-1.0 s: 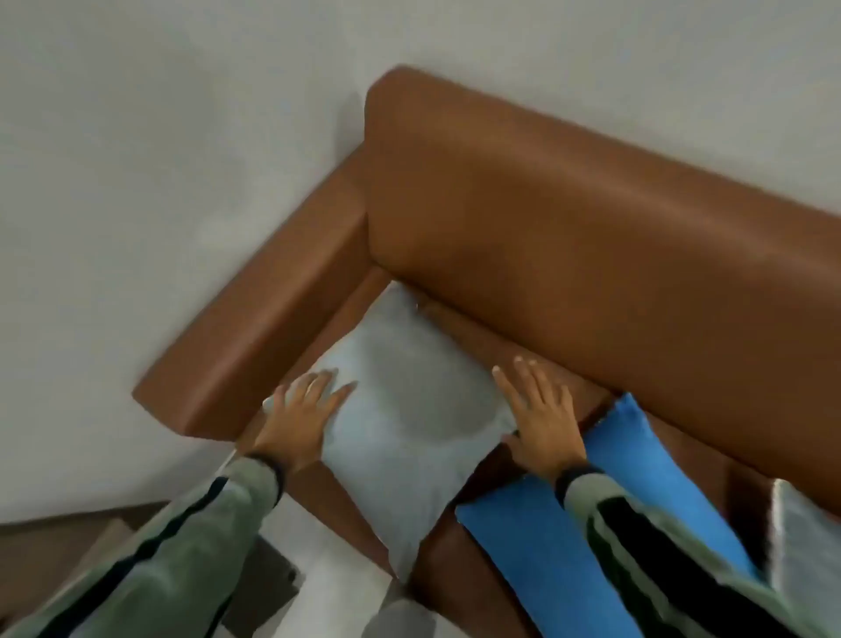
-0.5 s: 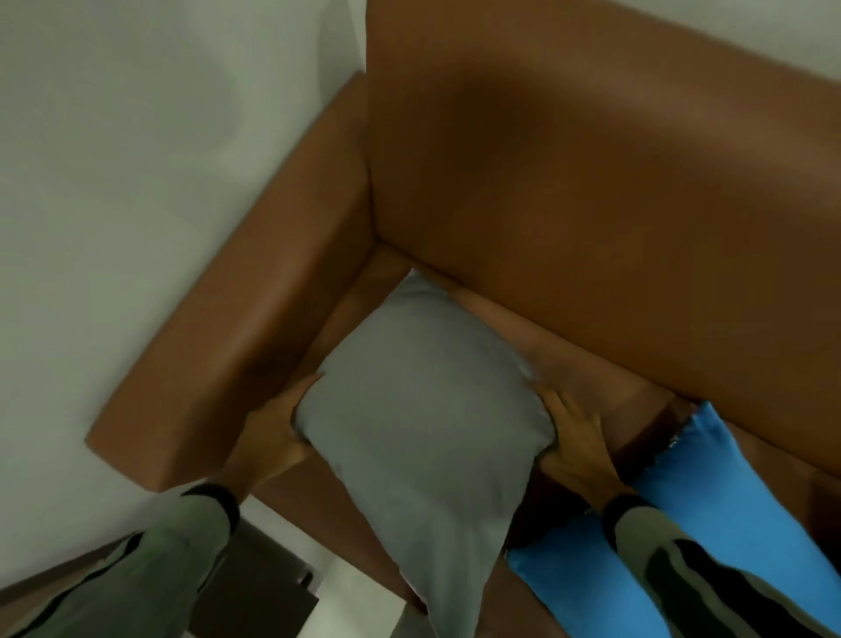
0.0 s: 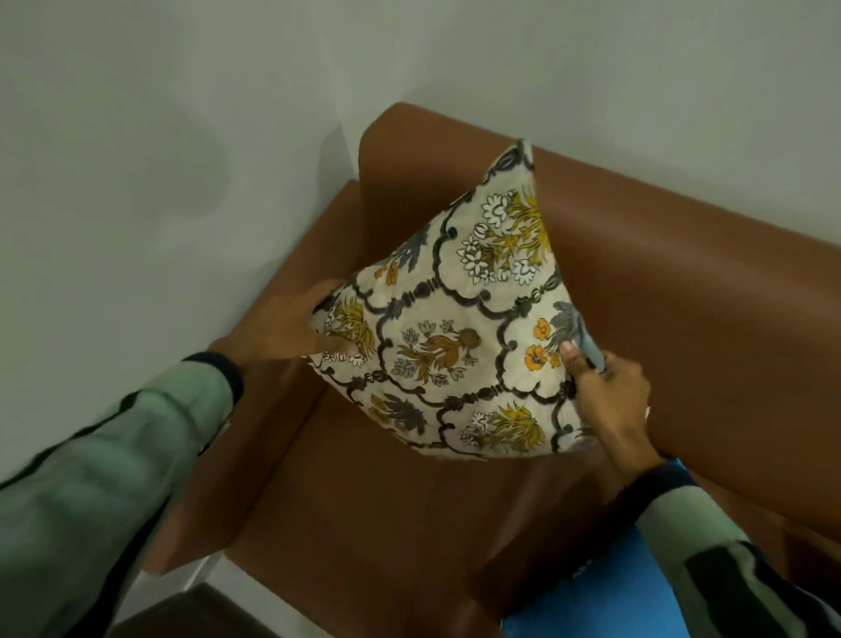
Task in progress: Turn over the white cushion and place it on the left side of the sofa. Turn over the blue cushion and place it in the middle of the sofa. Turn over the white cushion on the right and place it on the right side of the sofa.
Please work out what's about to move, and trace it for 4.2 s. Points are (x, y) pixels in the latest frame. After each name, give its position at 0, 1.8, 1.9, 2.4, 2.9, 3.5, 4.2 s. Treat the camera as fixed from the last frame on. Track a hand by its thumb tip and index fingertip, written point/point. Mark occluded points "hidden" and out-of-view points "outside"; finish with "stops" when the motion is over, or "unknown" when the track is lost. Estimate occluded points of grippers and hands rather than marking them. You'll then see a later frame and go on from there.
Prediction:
white floral cushion with grey back: (460, 335) (509, 383) stops
blue patterned cushion: (608, 596) (764, 566) (811, 533) (733, 476) (754, 473) stops
left hand: (362, 348)/(359, 285) (664, 592)/(620, 515) (706, 575)/(673, 491) (644, 460)/(589, 399) (686, 554)/(680, 506) outside outside
right hand: (565, 342)/(568, 371) outside outside outside outside outside outside

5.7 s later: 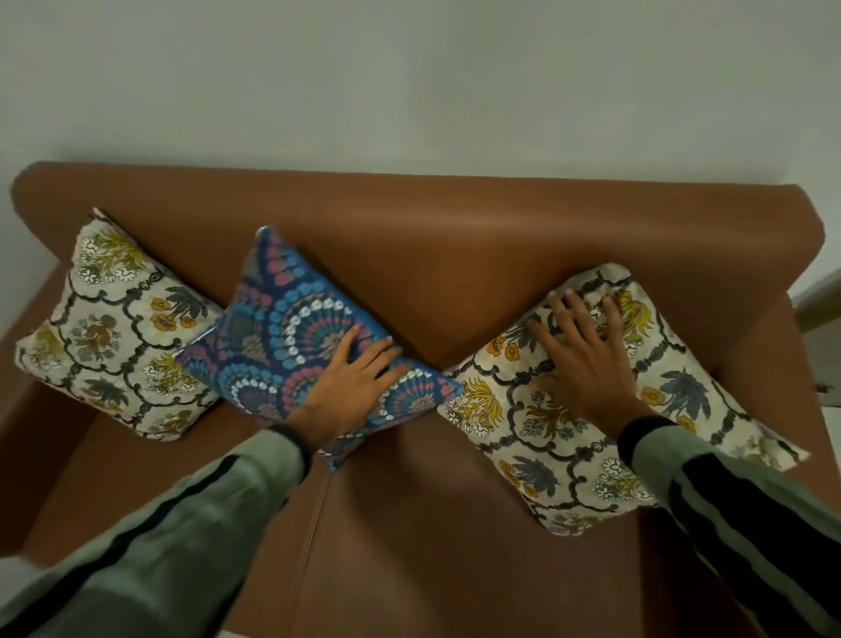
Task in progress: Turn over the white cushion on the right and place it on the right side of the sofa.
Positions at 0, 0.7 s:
white floral cushion with grey back: (598, 408) (582, 396)
left hand: (377, 404)/(405, 361) (267, 432)/(272, 396)
right hand: (532, 384)/(539, 321) (408, 414)/(390, 374)

